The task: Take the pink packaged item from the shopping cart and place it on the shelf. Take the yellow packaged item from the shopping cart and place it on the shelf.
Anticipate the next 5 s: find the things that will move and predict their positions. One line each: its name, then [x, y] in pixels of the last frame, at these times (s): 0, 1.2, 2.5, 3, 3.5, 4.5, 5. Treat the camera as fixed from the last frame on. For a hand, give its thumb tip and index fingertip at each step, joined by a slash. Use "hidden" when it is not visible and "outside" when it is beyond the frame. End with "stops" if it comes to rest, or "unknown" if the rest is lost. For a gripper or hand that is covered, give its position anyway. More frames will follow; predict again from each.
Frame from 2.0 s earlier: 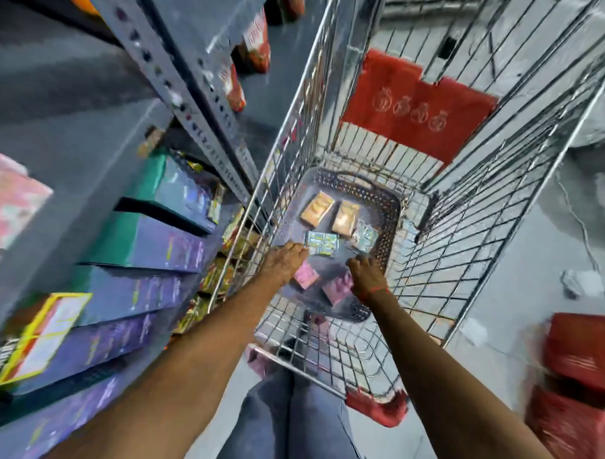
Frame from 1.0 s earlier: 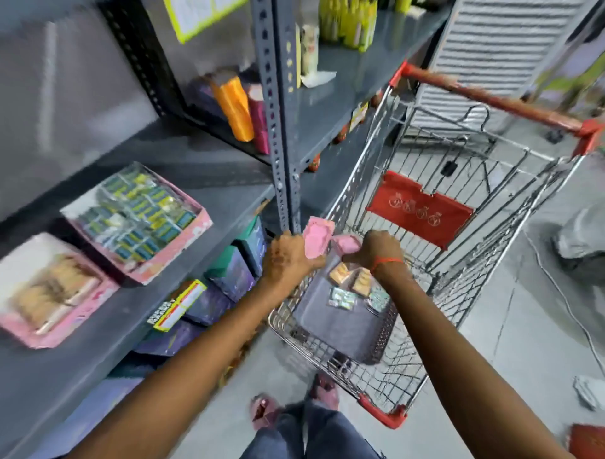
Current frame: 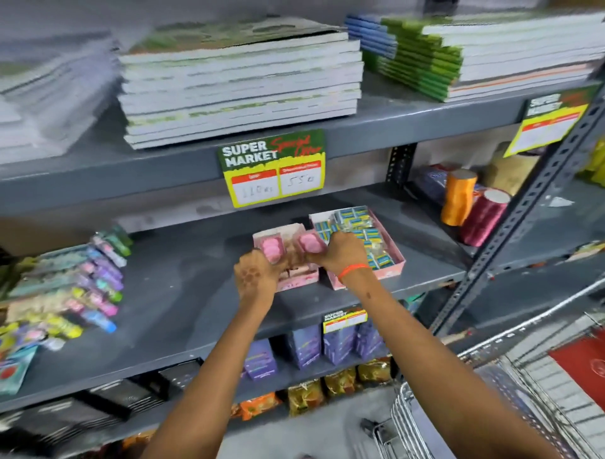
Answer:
pink packet: [311, 243] [296, 248] hidden hidden hidden hidden hidden
yellow-orange packet: [477, 401] [477, 401] [477, 401] [487, 399] [511, 359] [301, 233] [266, 248]
yellow-orange packet: [499, 435] [499, 435] [499, 435] [505, 430] [543, 393] [334, 230] [294, 242]
left hand: [289, 256]/[264, 266] [298, 260]/[280, 246] [475, 409]/[472, 388] [476, 401]/[471, 388] [515, 379]/[490, 347] [310, 253]/[280, 247] [282, 262]/[254, 262]
right hand: [302, 254]/[331, 254] [323, 252]/[320, 240] [498, 433]/[519, 446] [490, 419]/[511, 440] [520, 392]/[542, 404] [320, 252]/[338, 245] [289, 260]/[305, 255]

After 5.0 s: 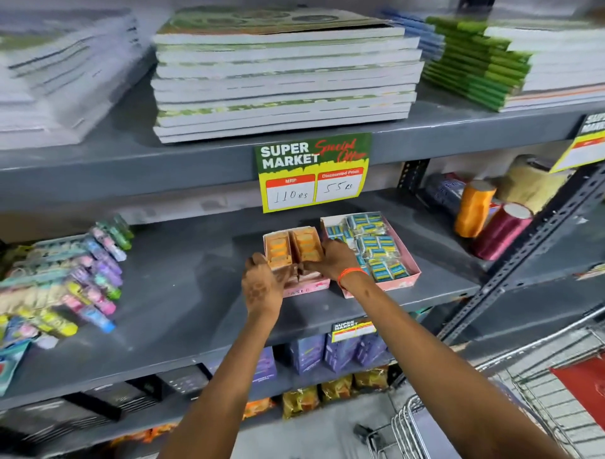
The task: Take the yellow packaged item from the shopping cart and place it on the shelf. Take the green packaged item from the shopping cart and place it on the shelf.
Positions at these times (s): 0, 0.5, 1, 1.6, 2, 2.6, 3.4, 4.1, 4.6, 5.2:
green-blue striped packet: [469, 449] [469, 449] [469, 449] [469, 449] [471, 450] [469, 441] [482, 280] [357, 256] [357, 268] [359, 274]
green-blue striped packet: outside outside outside outside outside outside [544, 310] [393, 259] [386, 267] [388, 270]
left hand: [294, 267]/[265, 265] [291, 264]/[272, 259] [369, 261]/[363, 253] [497, 406]/[501, 399] [467, 449]/[473, 427] [468, 447]/[468, 420] [490, 303]/[462, 276] [351, 257]/[341, 248] [338, 258]/[339, 256] [370, 259]/[371, 248]
right hand: [302, 266]/[317, 260] [324, 259]/[322, 254] [397, 264]/[399, 252] [549, 444]/[565, 448] outside outside [517, 324]/[543, 319] [382, 267]/[407, 246] [382, 269]/[404, 258] [394, 264]/[402, 254]

